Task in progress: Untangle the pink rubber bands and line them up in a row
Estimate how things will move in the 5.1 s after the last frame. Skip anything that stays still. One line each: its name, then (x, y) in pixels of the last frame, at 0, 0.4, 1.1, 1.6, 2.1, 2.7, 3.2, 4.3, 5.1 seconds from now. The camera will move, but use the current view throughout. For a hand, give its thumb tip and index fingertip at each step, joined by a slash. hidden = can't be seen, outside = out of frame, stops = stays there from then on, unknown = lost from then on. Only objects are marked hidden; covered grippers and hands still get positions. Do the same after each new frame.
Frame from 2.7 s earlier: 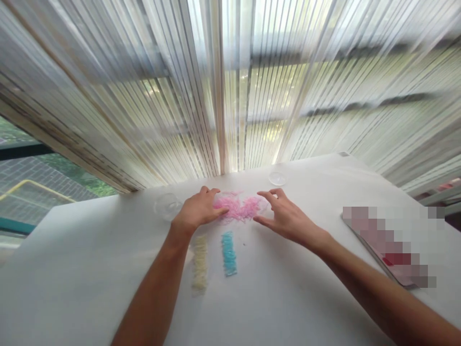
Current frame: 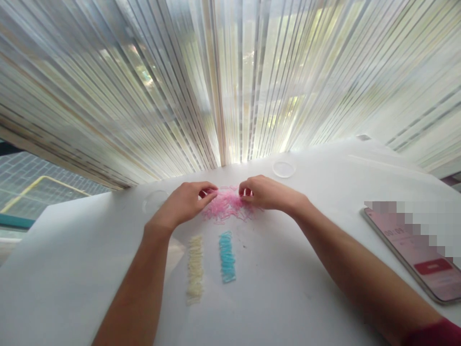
pile of pink rubber bands: (228, 204) (231, 203) (231, 204) (232, 203) (231, 201) (231, 198) (233, 199) stops
left hand: (218, 194)/(219, 193) (215, 194)/(216, 194) (214, 195)/(214, 198) (214, 215)/(211, 199) (225, 215)/(221, 195) (233, 210)/(225, 191) (225, 196)/(225, 197) (228, 194)/(224, 197) (220, 191)/(220, 190)
right hand: (245, 199)/(240, 200) (250, 185)/(245, 186) (249, 182)/(250, 185) (259, 208)/(259, 193) (245, 208)/(246, 196) (240, 206)/(244, 195) (243, 192)/(239, 190) (248, 186)/(248, 187) (245, 186)/(242, 186)

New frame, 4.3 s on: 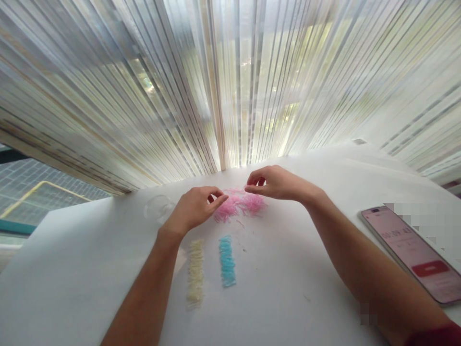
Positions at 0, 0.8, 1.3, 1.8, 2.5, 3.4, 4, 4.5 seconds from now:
left hand: (228, 198)/(224, 201) (220, 195)/(220, 195) (221, 211)/(218, 197) (221, 194)/(222, 193) (232, 203)/(232, 199) (201, 196)/(204, 198) (201, 208)/(203, 209) (191, 219)/(196, 215)
right hand: (247, 190)/(248, 191) (244, 190)/(241, 190) (252, 206)/(248, 194) (244, 187)/(241, 188) (237, 200)/(233, 199) (261, 188)/(264, 189) (267, 192)/(269, 192) (286, 206)/(281, 208)

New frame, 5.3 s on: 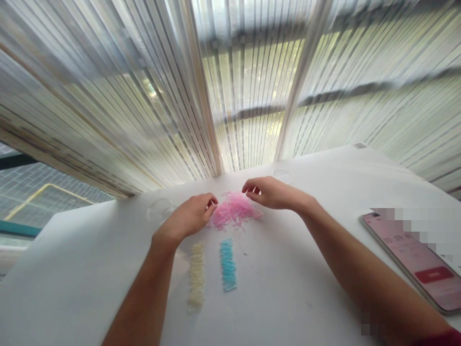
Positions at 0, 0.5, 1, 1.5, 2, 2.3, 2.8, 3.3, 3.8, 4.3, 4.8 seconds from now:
pink rubber band: hidden hidden hidden hidden hidden hidden hidden hidden (238, 198) (254, 239) (246, 272)
left hand: (217, 206)/(218, 208) (225, 211)/(225, 208) (217, 201)/(217, 202) (223, 201)/(221, 207) (224, 205)/(223, 202) (228, 205)/(226, 206) (230, 207)/(226, 206) (222, 202)/(221, 204) (229, 205)/(229, 200) (251, 245)/(253, 242) (243, 273)/(240, 269)
right hand: (250, 195)/(243, 195) (234, 206)/(230, 200) (247, 192)/(244, 194) (252, 188)/(251, 192) (255, 189)/(251, 193) (257, 190)/(251, 193) (255, 197)/(253, 196) (250, 212)/(248, 217) (242, 198)/(240, 201) (255, 241)/(256, 243) (251, 275)/(248, 274)

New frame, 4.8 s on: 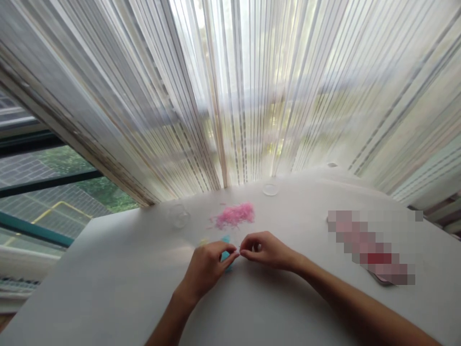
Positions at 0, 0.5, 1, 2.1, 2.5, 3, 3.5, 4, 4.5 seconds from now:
pink rubber band: (239, 254) (239, 236) (238, 233) stops
left hand: (237, 254)/(236, 253) (206, 236)/(207, 236) (218, 228)/(219, 227) (218, 223)/(218, 223) (222, 218)/(221, 217) (217, 226)/(216, 227) (215, 223)/(215, 223) (214, 225)/(214, 225) (217, 226)/(215, 228)
right hand: (242, 255)/(241, 256) (243, 234)/(241, 236) stops

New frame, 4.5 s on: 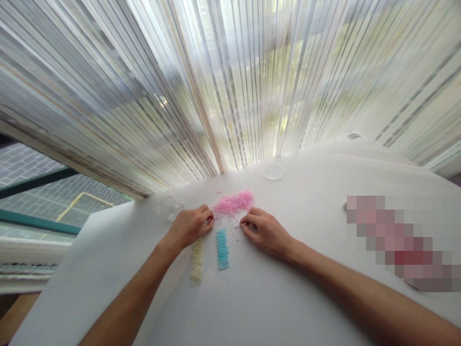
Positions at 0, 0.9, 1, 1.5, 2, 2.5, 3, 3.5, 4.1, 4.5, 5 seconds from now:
pink rubber band: (214, 219) (233, 225) (237, 225) stops
pink rubber band: (218, 192) (218, 192) (218, 192) (218, 192) (218, 192) (218, 192) (218, 192) (218, 192) (218, 192) (218, 192) (238, 228)
left hand: (211, 219)/(210, 221) (228, 228)/(229, 229) (232, 228)/(232, 229) (234, 229)/(234, 228) (233, 230)/(235, 227) (233, 231)/(237, 229) (213, 220)/(214, 217) (194, 223)/(197, 221) (205, 197)/(207, 196) (214, 191)/(215, 193) (235, 229)/(235, 232)
right hand: (242, 226)/(240, 229) (240, 227)/(237, 223) (242, 227)/(238, 225) (244, 227)/(239, 227) (244, 229)/(240, 227) (245, 229)/(241, 228) (243, 228)/(242, 230) (242, 228)/(242, 229) (242, 226)/(240, 227) (246, 221)/(241, 221) (248, 217)/(243, 217)

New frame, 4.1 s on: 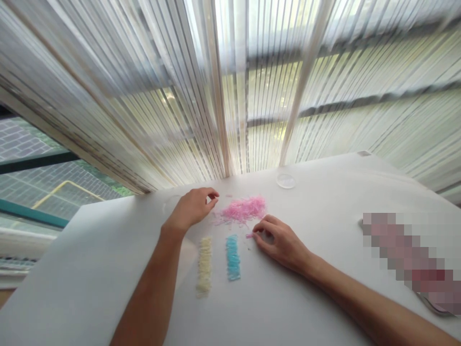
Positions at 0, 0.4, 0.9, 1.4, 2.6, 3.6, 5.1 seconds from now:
pink rubber band: (229, 196) (228, 195) (251, 236) stops
pink rubber band: hidden hidden hidden hidden hidden (260, 203) (254, 249)
left hand: (217, 200)/(218, 199) (225, 194)/(225, 196) (250, 237)/(248, 240) (245, 241)/(245, 246) (288, 331)/(288, 333) (284, 326)/(278, 331) (270, 300)/(270, 306)
right hand: (256, 235)/(254, 235) (260, 229)/(255, 229) (264, 226)/(258, 225) (261, 233)/(255, 233) (262, 223)/(259, 224) (261, 206)/(259, 205) (263, 251)/(260, 254)

